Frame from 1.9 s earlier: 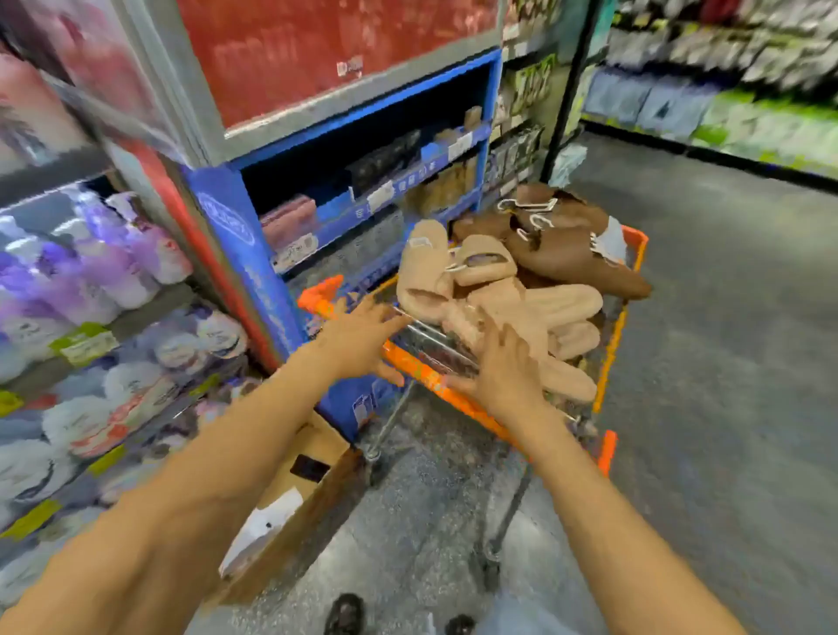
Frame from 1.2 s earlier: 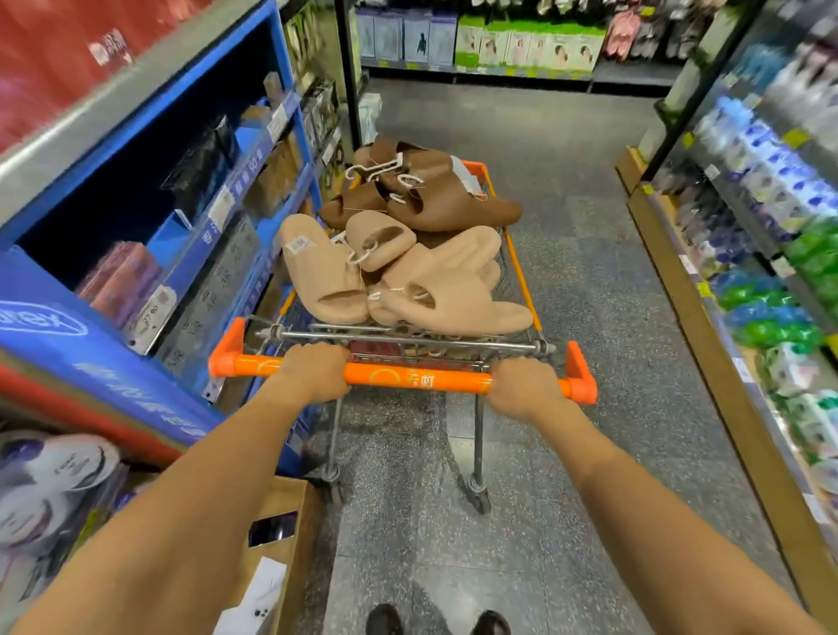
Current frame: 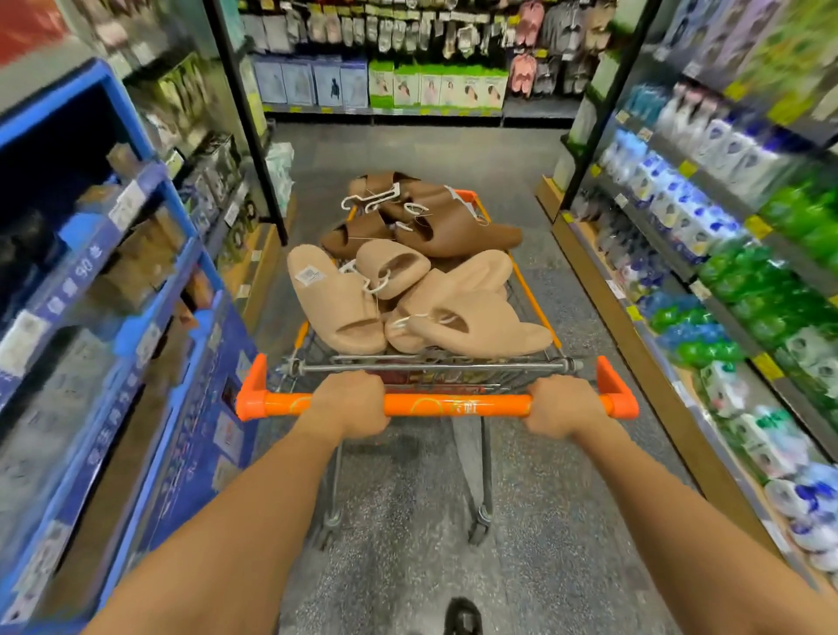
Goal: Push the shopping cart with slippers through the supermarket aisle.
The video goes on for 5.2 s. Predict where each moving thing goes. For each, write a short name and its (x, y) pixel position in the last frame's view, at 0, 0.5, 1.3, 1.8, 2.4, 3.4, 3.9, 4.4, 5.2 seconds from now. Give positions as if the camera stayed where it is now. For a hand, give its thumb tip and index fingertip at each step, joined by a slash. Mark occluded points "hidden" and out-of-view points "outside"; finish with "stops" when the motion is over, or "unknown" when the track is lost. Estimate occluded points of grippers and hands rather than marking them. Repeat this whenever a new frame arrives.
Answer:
shopping cart with orange handle: (426, 354) (460, 249) (458, 141) (467, 92) (468, 60) (504, 33) (527, 24) (566, 24) (639, 31)
left hand: (378, 413)/(367, 415) (423, 287)/(415, 286) (435, 155)/(430, 155) (444, 105)/(442, 98) (450, 68)/(447, 62) (485, 35)/(482, 39) (507, 27)/(506, 24) (545, 24)/(545, 26) (620, 27)/(621, 30)
right hand: (525, 409)/(534, 408) (537, 289)/(547, 291) (506, 165)/(512, 166) (504, 114)/(509, 108) (498, 78)/(502, 72) (519, 46)/(522, 41) (535, 34)/(535, 29) (566, 33)/(566, 31) (636, 35)/(638, 41)

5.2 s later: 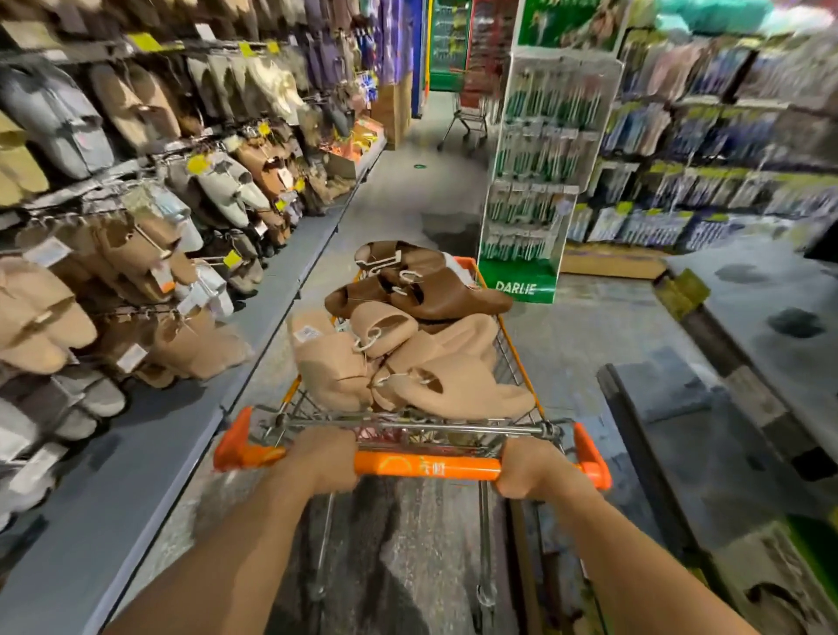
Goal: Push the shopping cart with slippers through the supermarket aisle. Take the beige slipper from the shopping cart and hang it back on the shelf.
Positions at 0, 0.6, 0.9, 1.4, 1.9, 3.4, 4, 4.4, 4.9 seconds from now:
shopping cart with orange handle: (412, 412) (417, 263) (413, 226) (408, 180) (414, 150) (427, 127) (424, 120) stops
pair of beige slippers: (448, 373) (448, 373) (448, 373) (448, 373) (448, 373) (448, 373) (438, 131) (440, 139) (447, 137)
left hand: (354, 468)/(347, 456) (381, 299)/(376, 298) (383, 258)/(378, 254) (385, 202)/(382, 205) (395, 170)/(392, 170) (413, 148)/(409, 144) (422, 122)/(420, 128) (426, 135)/(424, 140) (432, 129)/(433, 130)
right hand: (501, 478)/(502, 468) (471, 300)/(474, 303) (461, 260)/(464, 264) (445, 207)/(449, 209) (444, 173)/(449, 174) (454, 148)/(457, 145) (440, 117)/(443, 121) (439, 132)/(439, 136) (443, 128)/(446, 135)

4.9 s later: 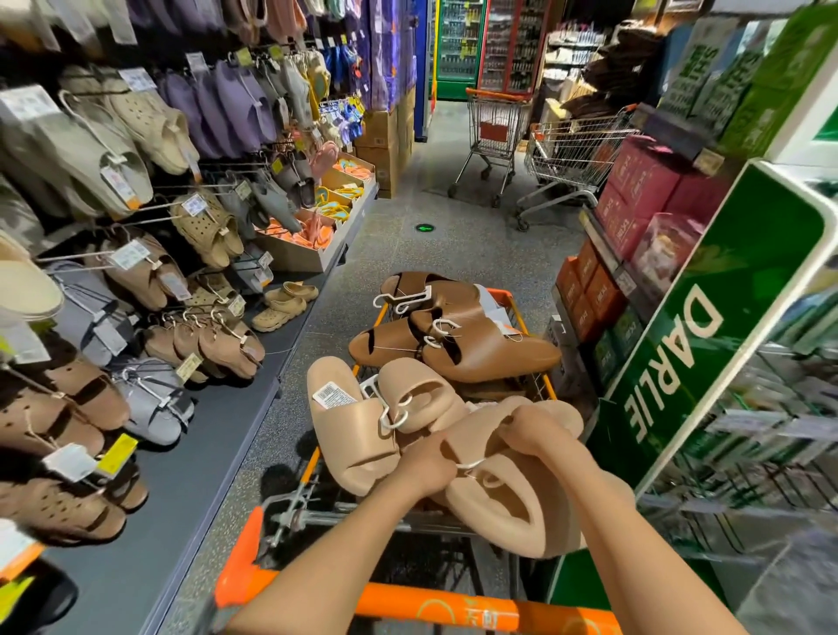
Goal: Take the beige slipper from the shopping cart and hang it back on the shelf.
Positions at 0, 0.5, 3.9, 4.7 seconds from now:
pair of beige slippers: (517, 478) (303, 363) hidden hidden
left hand: (463, 461)/(466, 439) (227, 306)/(248, 270) unknown
right hand: (499, 423)/(507, 424) (344, 318)/(338, 316) outside outside

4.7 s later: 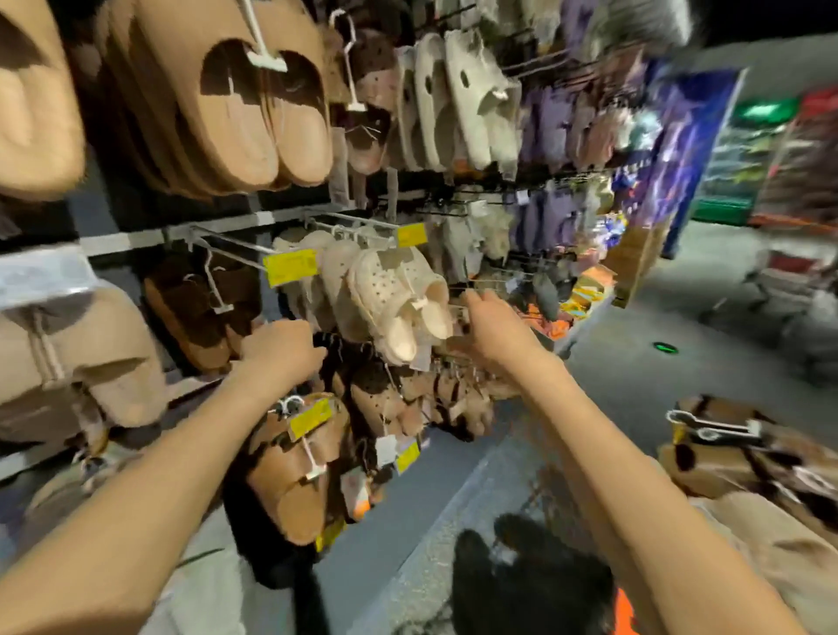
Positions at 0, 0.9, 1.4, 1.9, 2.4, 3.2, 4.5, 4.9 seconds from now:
pair of beige slippers with barcode tag: (773, 550) (773, 550) (720, 527) (778, 544) (789, 484) (247, 456) hidden hidden
left hand: (322, 344)/(306, 333) (732, 437)/(732, 427) (776, 560)/(797, 522) (817, 535)/(828, 539) (714, 397)/(731, 365) (223, 372)/(218, 350) unknown
right hand: (446, 341)/(462, 300) outside unknown

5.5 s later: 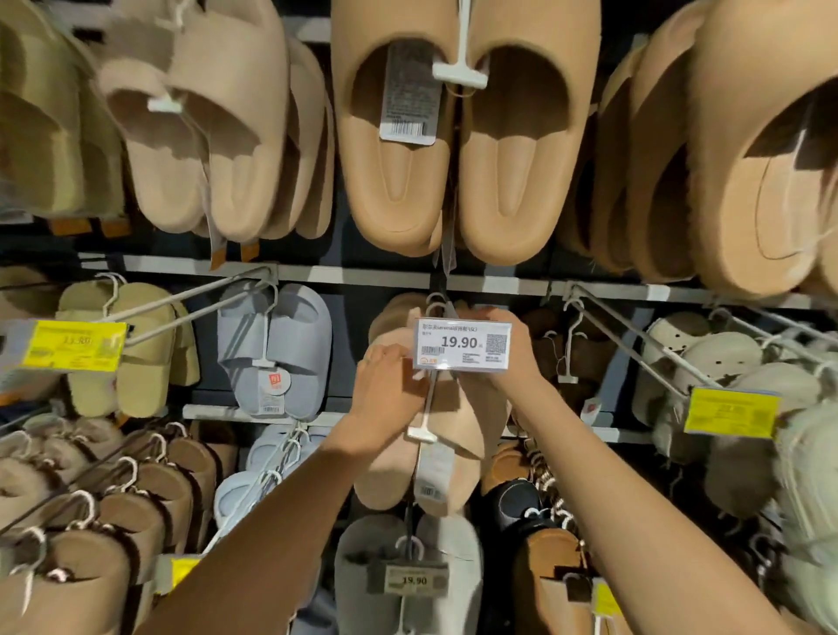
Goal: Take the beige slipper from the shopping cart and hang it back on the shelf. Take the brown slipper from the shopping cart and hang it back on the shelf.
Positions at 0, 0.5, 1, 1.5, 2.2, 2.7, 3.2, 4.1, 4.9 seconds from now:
pair of beige slippers with barcode tag: (429, 419) (410, 450) hidden hidden hidden hidden hidden hidden hidden
left hand: (428, 371)/(425, 355) (758, 588)/(738, 545) unknown
right hand: (475, 338)/(476, 345) outside unknown

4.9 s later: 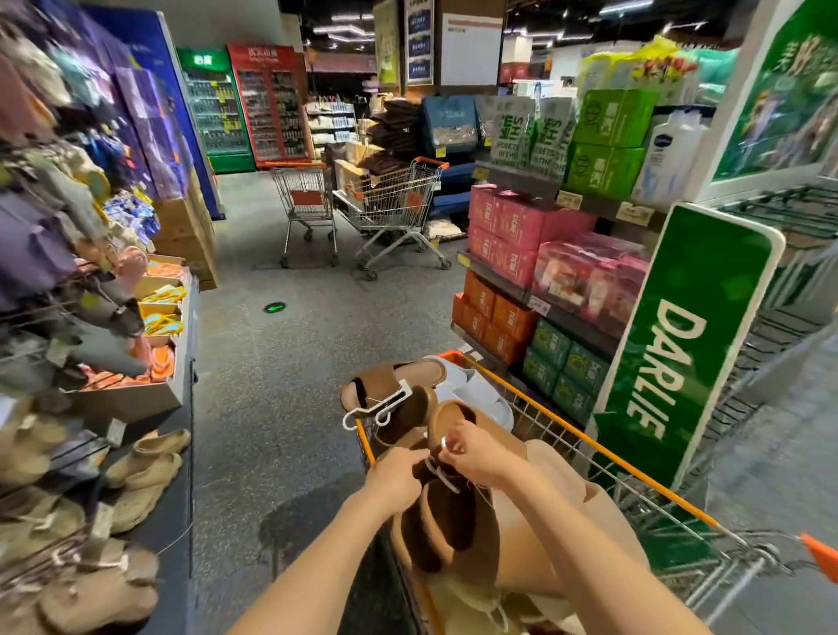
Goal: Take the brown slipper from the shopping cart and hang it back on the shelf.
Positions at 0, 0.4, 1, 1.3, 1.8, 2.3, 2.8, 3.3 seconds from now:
pair of brown slippers: (465, 511) (483, 523) (503, 528) (520, 534) (529, 551) (530, 557) (496, 560) (463, 490)
left hand: (414, 478)/(433, 454) (424, 502)/(423, 504) (407, 502)/(397, 498) (417, 504)/(407, 494) (407, 491)/(390, 483) (478, 532)/(473, 532) (475, 492)/(476, 491) (442, 453)/(438, 447)
right hand: (439, 450)/(447, 446) (426, 480)/(433, 475) (463, 436)/(464, 437) (492, 434)/(503, 432) (483, 492)/(492, 490) (470, 494)/(482, 502) (470, 487)/(481, 499) (444, 414)/(455, 423)

